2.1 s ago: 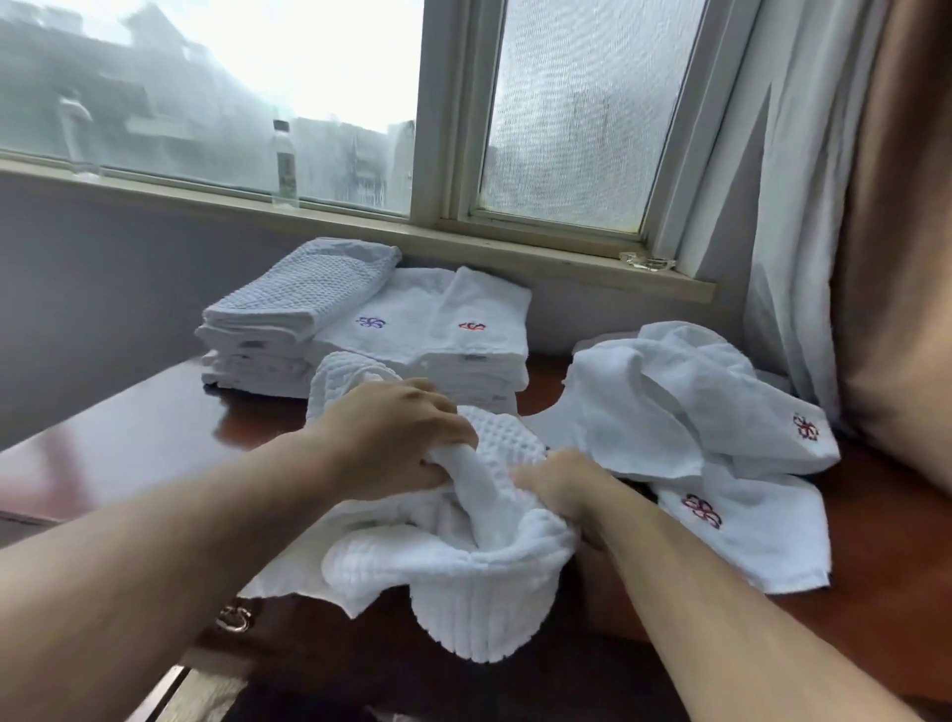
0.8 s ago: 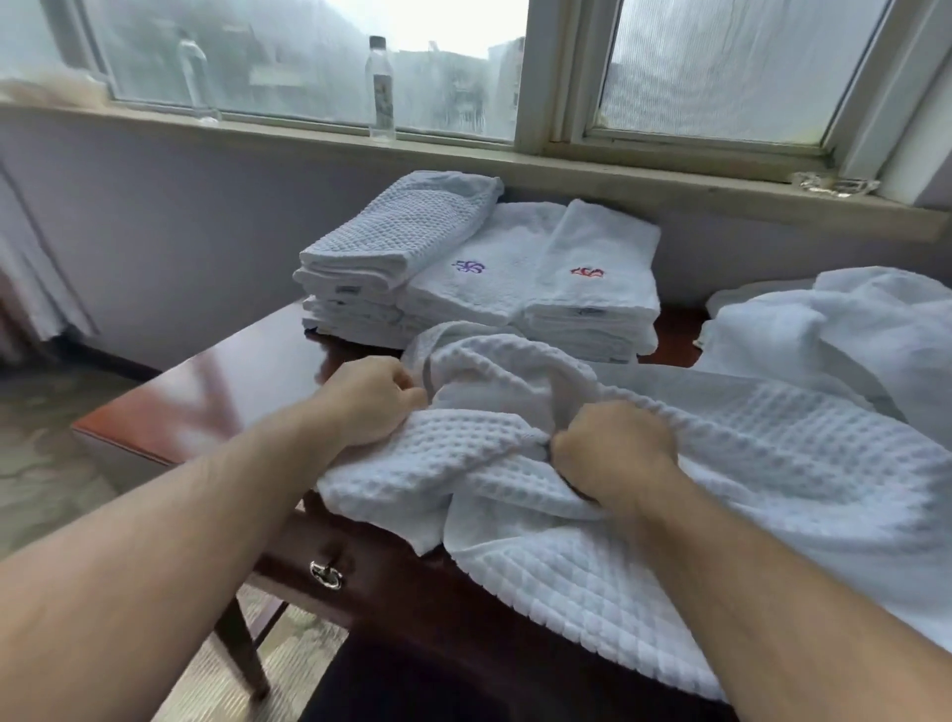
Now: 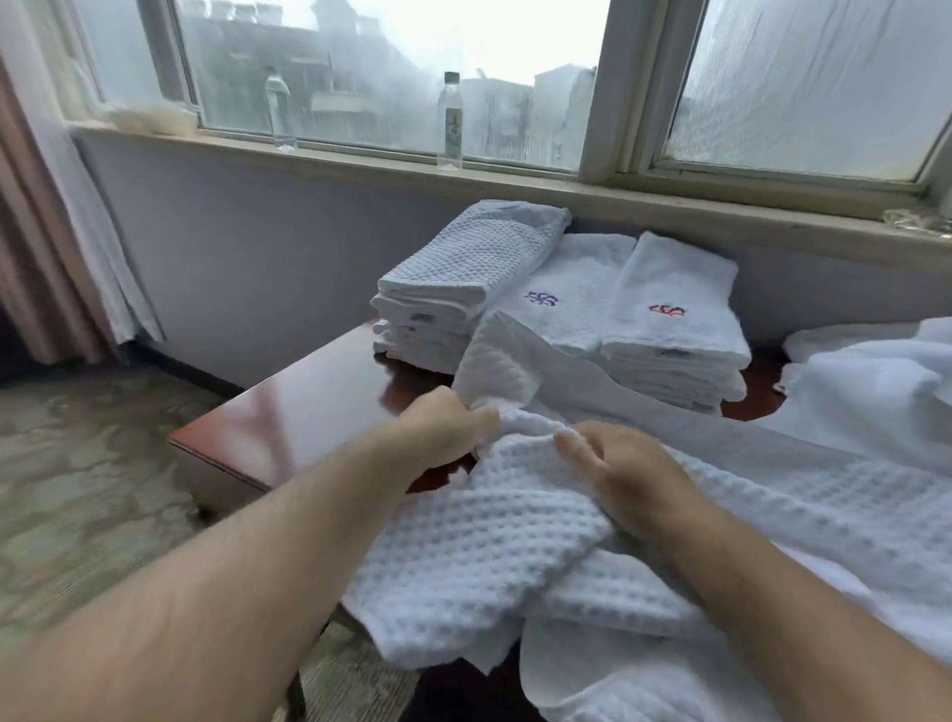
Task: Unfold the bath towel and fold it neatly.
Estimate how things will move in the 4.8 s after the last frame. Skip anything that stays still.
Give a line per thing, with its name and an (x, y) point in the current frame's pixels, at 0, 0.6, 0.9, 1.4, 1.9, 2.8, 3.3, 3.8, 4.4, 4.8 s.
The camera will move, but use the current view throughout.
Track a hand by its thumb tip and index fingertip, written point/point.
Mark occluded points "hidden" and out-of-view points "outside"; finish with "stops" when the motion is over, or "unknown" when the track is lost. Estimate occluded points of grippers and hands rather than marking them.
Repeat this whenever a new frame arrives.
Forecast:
white waffle-textured bath towel: (610, 558) (649, 574) (620, 560) (576, 577) (553, 563) (549, 555) (570, 525) (592, 532) (630, 522) (725, 624)
left hand: (497, 417)/(476, 446) (543, 370)/(548, 384) (501, 314)/(514, 315) (501, 429)/(485, 467) (446, 381)/(409, 377) (493, 458)/(483, 416) (800, 537)/(764, 505) (856, 567)/(822, 505) (882, 594)/(815, 493) (823, 489)/(806, 456)
right hand: (561, 434)/(567, 466) (609, 414)/(606, 428) (573, 430)/(590, 454) (536, 458)/(530, 447) (512, 440)/(532, 444) (537, 433)/(530, 445) (906, 594)/(888, 579) outside outside outside

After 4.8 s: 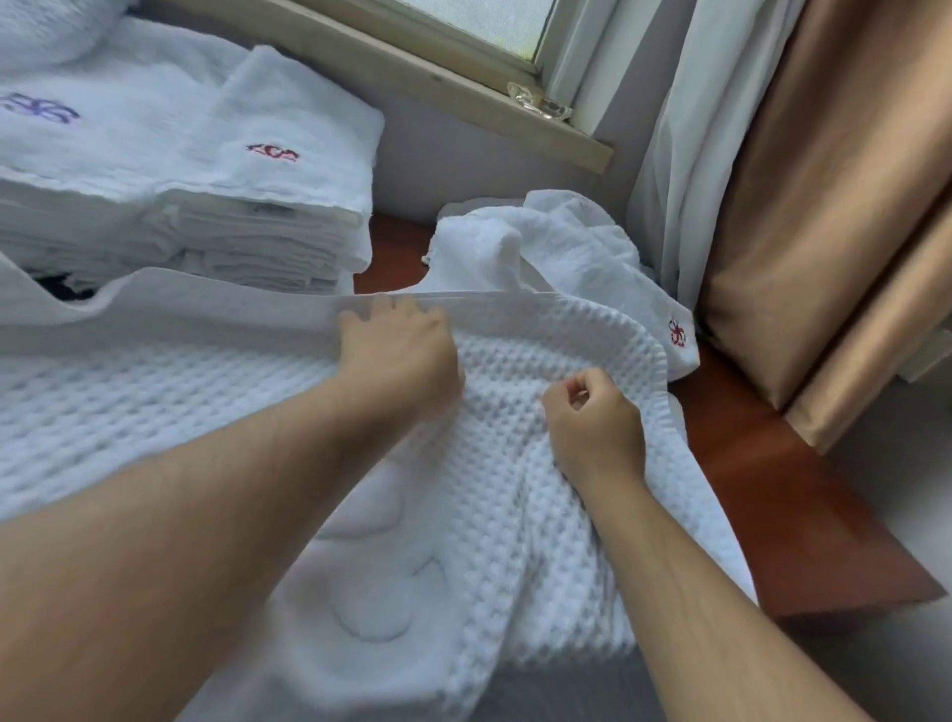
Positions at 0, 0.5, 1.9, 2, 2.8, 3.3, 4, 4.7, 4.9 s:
white waffle-textured bath towel: (357, 514) (371, 553) (256, 514) (252, 519) (283, 515) (278, 508) (242, 522) (268, 596) (258, 597)
left hand: (440, 356)/(431, 326) (462, 330)/(489, 330) (499, 461)/(489, 472) (503, 471)/(490, 484) (509, 498)/(480, 515) (512, 554)/(507, 559) (516, 597)/(559, 569) (418, 501)/(430, 450) (417, 473)/(429, 431)
right hand: (556, 385)/(557, 403) (575, 347)/(558, 375) (693, 428)/(669, 451) (712, 444)/(684, 438) (658, 467)/(635, 494) (720, 481)/(721, 519) (683, 477)/(671, 444) (511, 424)/(589, 402) (504, 425)/(536, 399)

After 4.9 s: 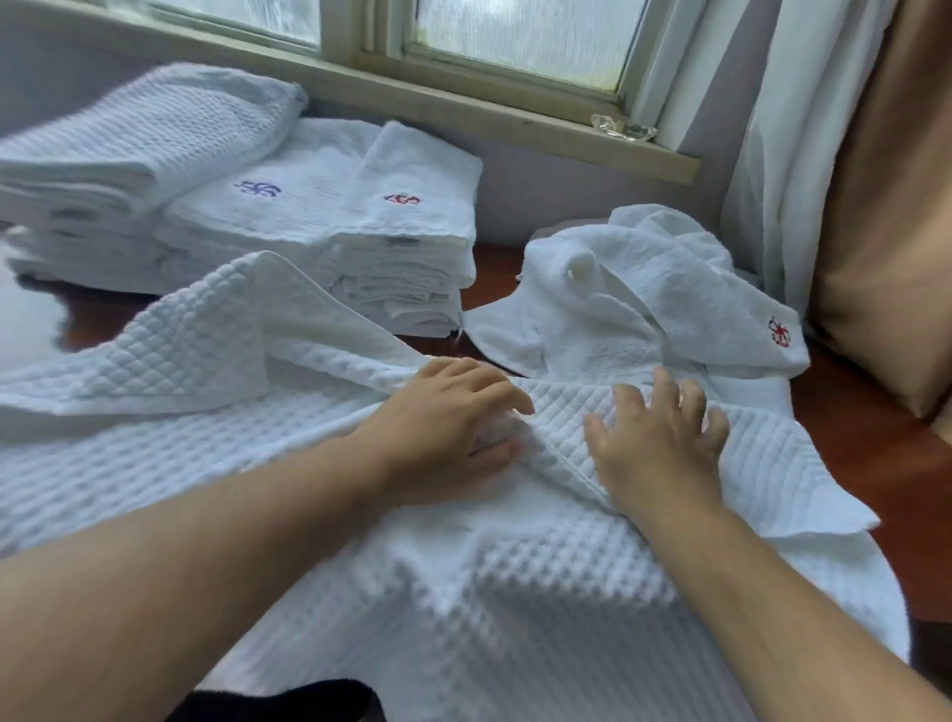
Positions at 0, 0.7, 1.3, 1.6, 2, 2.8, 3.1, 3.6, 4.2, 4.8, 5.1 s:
white waffle-textured bath towel: (394, 536) (318, 491) (302, 498) (291, 506) (273, 549) (237, 592) (242, 611) (309, 527) (297, 463) (290, 481) (287, 475)
left hand: (517, 441)/(526, 410) (200, 383)/(121, 298) (149, 352)/(77, 334) outside/(10, 327) outside outside outside (99, 409)/(72, 357) (106, 320)/(116, 305) (169, 407)/(176, 396) (168, 423)/(164, 412)
right hand: (593, 414)/(624, 393) (336, 353)/(346, 384) (299, 402)/(322, 393) (284, 406)/(305, 415) (195, 442)/(229, 382) (170, 451)/(158, 470) (138, 481)/(167, 497) (256, 424)/(310, 439) (210, 391)/(251, 346) (315, 400)/(329, 411) (315, 397)/(331, 417)

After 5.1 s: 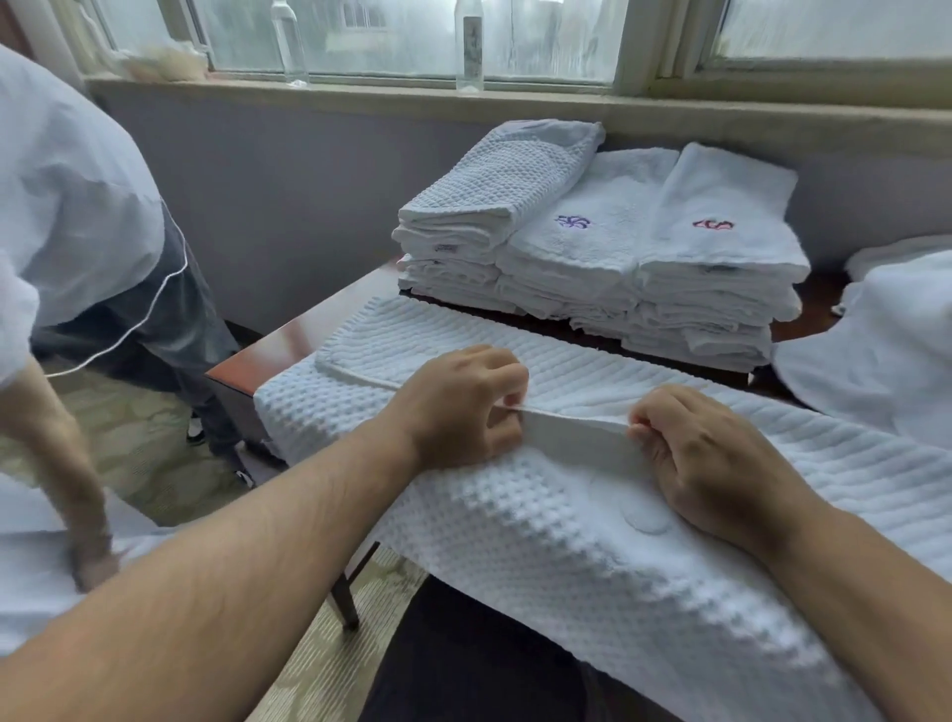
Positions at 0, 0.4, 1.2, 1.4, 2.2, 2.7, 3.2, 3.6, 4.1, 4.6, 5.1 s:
white waffle-textured bath towel: (602, 484) (628, 496) (633, 495) (647, 509) (631, 494) (647, 497) (667, 502) (704, 504) (703, 476) (762, 520) (759, 524)
left hand: (515, 417)/(508, 408) (555, 449)/(587, 396) (899, 558)/(928, 479) outside outside outside outside outside outside/(949, 586) outside (800, 479)/(725, 457)
right hand: (637, 417)/(646, 439) (720, 503)/(707, 475) outside outside outside outside outside outside outside outside outside

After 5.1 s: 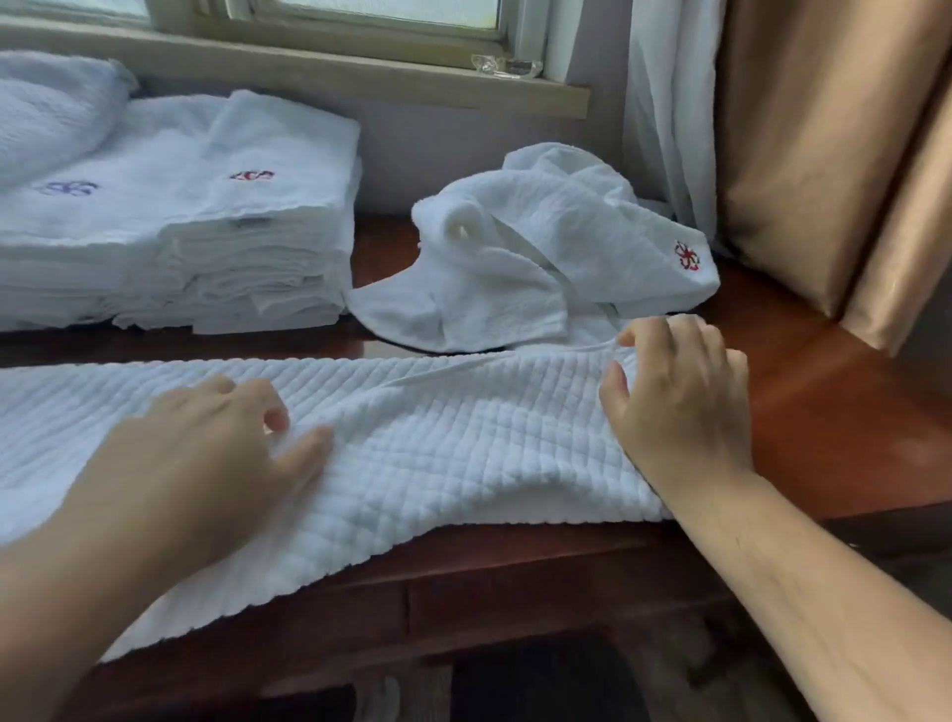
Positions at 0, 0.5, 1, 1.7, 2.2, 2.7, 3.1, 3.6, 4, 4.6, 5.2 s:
white waffle-textured bath towel: (320, 476) (208, 499) outside (22, 491) (98, 440) (86, 474) (84, 470) (105, 474) (157, 474) (145, 454) (261, 446)
left hand: (332, 419)/(287, 421) (123, 440)/(133, 441) outside outside outside outside outside outside (59, 426)/(78, 369) (306, 403)/(303, 346) (475, 382)/(477, 359)
right hand: (623, 371)/(641, 346) (273, 352)/(275, 393) outside/(36, 537) (22, 404)/(75, 427) outside/(42, 321) outside/(7, 361) outside/(4, 352) (33, 369)/(90, 358) (252, 374)/(295, 382) (386, 335)/(424, 351) (548, 364)/(597, 371)

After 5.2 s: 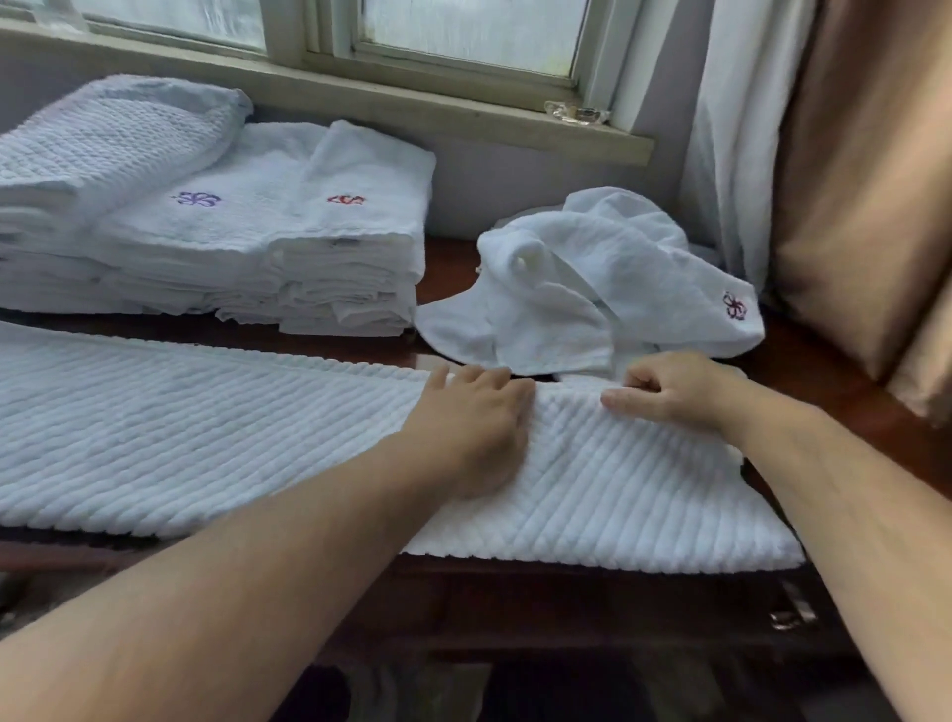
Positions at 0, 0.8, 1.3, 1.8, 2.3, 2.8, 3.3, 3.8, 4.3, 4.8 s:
white waffle-textured bath towel: (335, 439) (324, 445) (341, 438) (344, 446) (290, 430) (226, 452) (62, 403) (48, 416) (27, 438) (58, 434)
left hand: (530, 406)/(531, 384) (535, 410)/(570, 410) (567, 437)/(568, 402) (561, 444)/(565, 396) (433, 297)/(482, 373) (302, 316)/(305, 341) outside outside outside outside/(24, 328)
right hand: (597, 396)/(643, 408) (636, 392)/(630, 389) (691, 420)/(676, 398) (704, 442)/(719, 482) (554, 380)/(579, 334) (300, 401)/(322, 381) (65, 385)/(81, 397) outside/(23, 387) outside/(24, 394) (239, 338)/(248, 366)

